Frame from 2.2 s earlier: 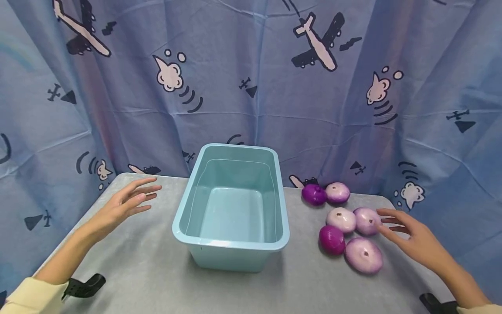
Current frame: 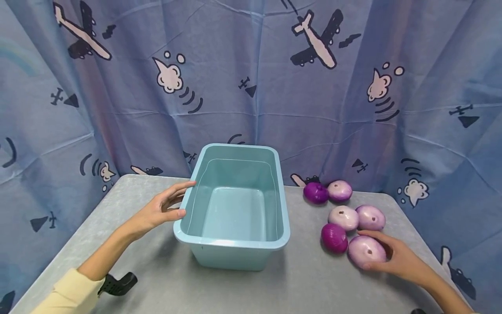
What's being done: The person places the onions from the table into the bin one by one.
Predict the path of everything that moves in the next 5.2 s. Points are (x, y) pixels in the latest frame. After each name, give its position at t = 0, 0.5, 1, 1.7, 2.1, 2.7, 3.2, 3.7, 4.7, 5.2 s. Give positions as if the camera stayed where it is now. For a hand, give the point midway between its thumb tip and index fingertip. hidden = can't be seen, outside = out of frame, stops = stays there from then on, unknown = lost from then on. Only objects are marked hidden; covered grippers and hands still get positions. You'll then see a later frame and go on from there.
large purple and white onion: (367, 253) (368, 245) (362, 226) (339, 206) (323, 195) (290, 179) (268, 179) (219, 226) stops
right hand: (367, 247) (371, 238) (365, 221) (345, 201) (332, 189) (300, 174) (278, 173) (291, 177) (336, 206) (353, 211)

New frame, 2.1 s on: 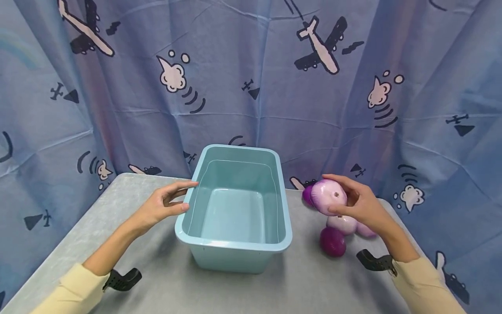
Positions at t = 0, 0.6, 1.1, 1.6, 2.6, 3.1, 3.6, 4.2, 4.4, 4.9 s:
large purple and white onion: (329, 197) (299, 181) (279, 180) (231, 226) stops
right hand: (334, 192) (302, 176) (281, 175) (294, 179) (337, 209) (353, 215) (359, 224) (358, 235) (356, 238) (347, 240)

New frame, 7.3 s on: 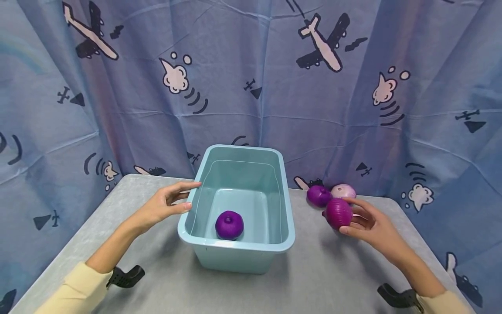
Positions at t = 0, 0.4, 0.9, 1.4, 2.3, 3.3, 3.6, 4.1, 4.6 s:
magenta onion: (338, 214) (326, 208) (317, 196) (304, 184) (266, 180) (256, 234) stops
right hand: (349, 211) (338, 205) (329, 195) (316, 182) (285, 177) (320, 193) (332, 198) (343, 207) (363, 212)

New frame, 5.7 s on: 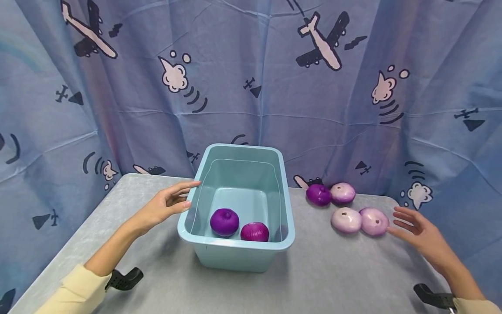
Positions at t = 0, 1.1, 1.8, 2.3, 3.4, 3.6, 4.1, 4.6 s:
pale purple onion: (374, 222) (374, 221) (377, 220) (378, 216) (351, 205) (345, 203) (329, 199) (314, 194)
right hand: (397, 216) (382, 218) (386, 216) (388, 212) (361, 201) (356, 199) (340, 195) (326, 190)

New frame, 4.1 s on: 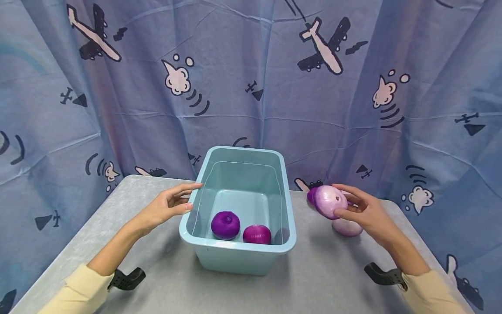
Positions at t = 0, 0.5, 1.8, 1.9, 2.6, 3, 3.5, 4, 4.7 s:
pale purple onion: (330, 201) (316, 197) (213, 239) stops
right hand: (341, 198) (327, 192) (303, 184) (305, 186) (327, 200) (341, 206) (357, 212) (369, 215) (372, 216)

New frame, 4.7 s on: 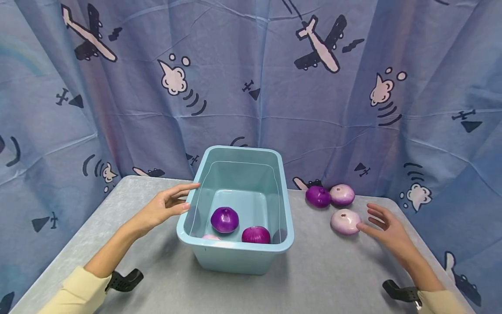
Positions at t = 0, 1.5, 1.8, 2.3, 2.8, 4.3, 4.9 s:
whitish pink onion: (345, 222) (343, 209) (339, 201) (325, 192) (314, 183) (253, 221) (253, 221)
right hand: (370, 214) (353, 205) (348, 198) (335, 188) (323, 180) (296, 177) (316, 194)

